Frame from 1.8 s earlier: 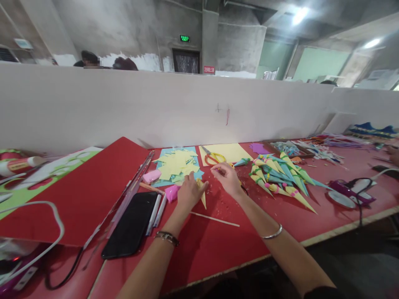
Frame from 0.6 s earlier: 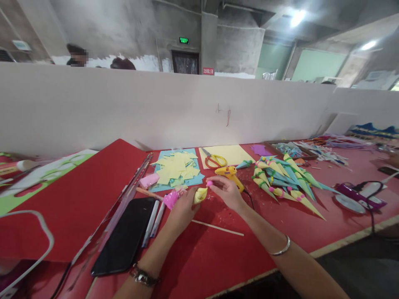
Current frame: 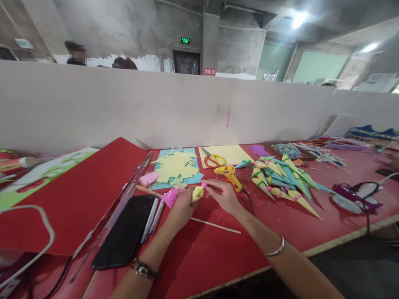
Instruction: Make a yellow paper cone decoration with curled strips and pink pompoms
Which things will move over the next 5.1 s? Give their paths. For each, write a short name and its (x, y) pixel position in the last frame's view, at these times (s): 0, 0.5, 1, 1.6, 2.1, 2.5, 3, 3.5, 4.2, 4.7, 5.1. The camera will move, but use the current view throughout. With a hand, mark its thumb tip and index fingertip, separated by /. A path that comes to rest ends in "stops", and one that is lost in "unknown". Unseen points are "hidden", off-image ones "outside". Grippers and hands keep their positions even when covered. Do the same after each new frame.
yellow paper cone: (196, 195) (195, 196) (195, 197) (198, 197) (196, 200) (194, 203) (192, 207) (194, 207) stops
pink pompom ball: (204, 185) (202, 185) (203, 186) (205, 186) (202, 198) (201, 193) (200, 197) (202, 195) (203, 191) stops
right hand: (207, 189)/(201, 183) (206, 189)/(197, 182) (204, 187)/(198, 183) (205, 187)/(201, 183) (199, 201)/(195, 197) (199, 193)/(194, 192) (198, 197)/(193, 195) (201, 196)/(196, 193) (203, 196)/(198, 182) (202, 197)/(196, 185) (203, 197)/(198, 190)

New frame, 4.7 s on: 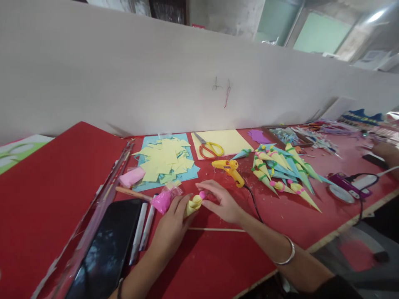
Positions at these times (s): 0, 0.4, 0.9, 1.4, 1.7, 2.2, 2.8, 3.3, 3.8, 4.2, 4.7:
yellow paper cone: (193, 206) (194, 208) (193, 204) (201, 195) (201, 198) (201, 202) (189, 199) (189, 199) (189, 199) (195, 199) (188, 206)
pink pompom ball: (202, 195) (204, 197) (206, 194) (211, 186) (216, 183) (212, 184) hidden hidden (194, 177) (197, 175) (196, 179)
plastic bag of bright pink clay: (163, 200) (163, 200) (163, 200) (163, 200) (163, 200) (174, 194) (179, 216) (182, 217) (144, 214) (152, 212) (152, 212)
left hand: (192, 209)/(193, 197) (194, 211)/(193, 203) (191, 209)/(193, 196) (197, 205)/(201, 188) (186, 198)/(180, 178) (182, 194)/(178, 184) (194, 217)/(192, 186) (191, 216)/(190, 185) (184, 190)/(184, 181) (199, 189)/(196, 177) (200, 198)/(200, 195)
right hand: (201, 203)/(194, 189) (203, 204)/(197, 194) (204, 199)/(199, 190) (204, 199)/(202, 177) (208, 191)/(206, 175) (205, 193)/(208, 175) (191, 208)/(184, 211) (201, 193)/(196, 195) (209, 188)/(210, 191) (211, 186)/(206, 184) (209, 191)/(205, 190)

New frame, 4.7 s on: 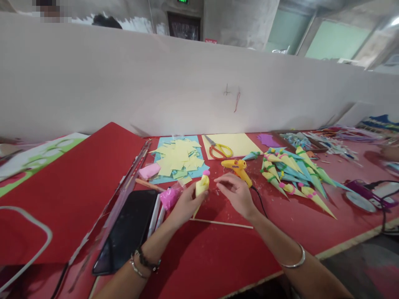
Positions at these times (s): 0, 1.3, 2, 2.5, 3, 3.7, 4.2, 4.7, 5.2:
yellow paper cone: (201, 190) (209, 188) (209, 188) (208, 187) stops
pink pompom ball: (206, 174) (215, 174) (213, 173) stops
right hand: (219, 184)/(215, 184) (213, 189)/(210, 188) (213, 189)/(211, 190) stops

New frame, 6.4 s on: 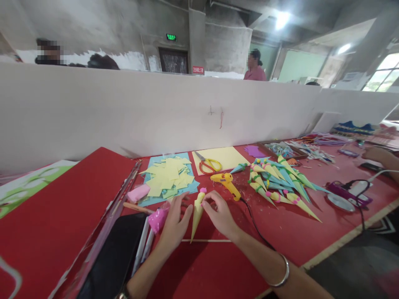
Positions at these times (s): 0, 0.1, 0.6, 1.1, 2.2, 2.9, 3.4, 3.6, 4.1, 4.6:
yellow paper cone: (198, 212) (199, 212) (200, 219) (201, 219) (201, 235) (201, 235) (203, 217) (203, 213) (197, 204) (199, 206)
pink pompom ball: (203, 191) (203, 192) (203, 198) hidden hidden (203, 200) (204, 199) (206, 201) (203, 189) (202, 189)
plastic bag of bright pink clay: (158, 219) (158, 219) (170, 212) (187, 212) (192, 219) (175, 209) (166, 213) stops
left hand: (191, 205)/(191, 194) (188, 205)/(187, 192) (173, 213)/(168, 207) (194, 216)/(192, 201) (202, 229)/(203, 200) (179, 208)/(175, 197) (204, 213)/(197, 205) (206, 217)/(202, 212) (202, 207)/(202, 203) (206, 209)/(207, 203)
right hand: (204, 202)/(203, 206) (204, 202)/(202, 206) (204, 204)/(202, 211) (205, 203)/(201, 203) (198, 216)/(194, 217) (204, 202)/(203, 202) (209, 196)/(204, 194) (209, 196)/(206, 197) (209, 197)/(206, 195) (204, 205)/(200, 204)

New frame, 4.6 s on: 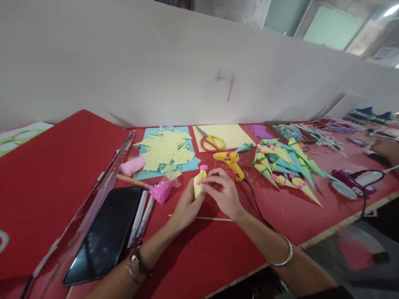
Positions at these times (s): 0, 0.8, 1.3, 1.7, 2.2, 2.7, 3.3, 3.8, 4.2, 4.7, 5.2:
yellow paper cone: (199, 186) (199, 185) (199, 187) (198, 186) (196, 184) (193, 187) (191, 178) stops
pink pompom ball: (203, 168) (202, 166) (203, 167) (203, 167) (201, 167) (196, 172) (192, 171) stops
plastic bag of bright pink clay: (161, 191) (161, 191) (161, 191) (161, 191) (161, 191) (161, 191) (175, 182) (187, 194) (188, 198) (189, 196) (173, 185)
left hand: (205, 188)/(207, 182) (205, 188)/(207, 179) (205, 189)/(205, 179) (204, 190)/(204, 177) (202, 186)/(203, 181) (195, 186)/(194, 176) (176, 186)/(178, 177) (188, 199)/(193, 188) (189, 202)/(195, 192) (189, 200)/(193, 190) (177, 183)/(173, 169)
right hand: (203, 184)/(200, 183) (204, 185)/(200, 180) (204, 184)/(202, 182) (203, 185)/(202, 182) (206, 183)/(202, 179) (203, 189)/(198, 179) (203, 189)/(194, 183) (196, 194)/(188, 190) (194, 198)/(187, 197) (205, 184)/(201, 187) (201, 186)/(201, 186)

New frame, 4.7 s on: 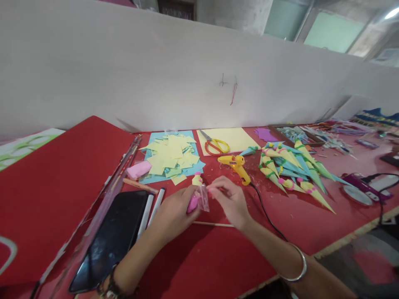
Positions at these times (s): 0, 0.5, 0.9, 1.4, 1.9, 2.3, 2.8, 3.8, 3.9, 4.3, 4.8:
yellow paper cone: (197, 182) (197, 182) (198, 185) (198, 197) (200, 203) stops
plastic bag of bright pink clay: (196, 200) (180, 188) (168, 190) stops
left hand: (195, 204)/(199, 194) (183, 187)/(179, 172) (198, 191)/(198, 179) (203, 196)/(200, 189) (208, 200)/(201, 181) (208, 202)/(201, 181) (207, 200)/(200, 180) (211, 201)/(202, 180) (210, 202)/(201, 180) stops
right hand: (212, 188)/(207, 190) (207, 190)/(207, 190) (213, 182)/(209, 182) (211, 186)/(207, 184) (210, 190)/(205, 187) (208, 194)/(202, 189) (206, 196)/(199, 192) (207, 194)/(203, 193) (207, 194)/(204, 194) stops

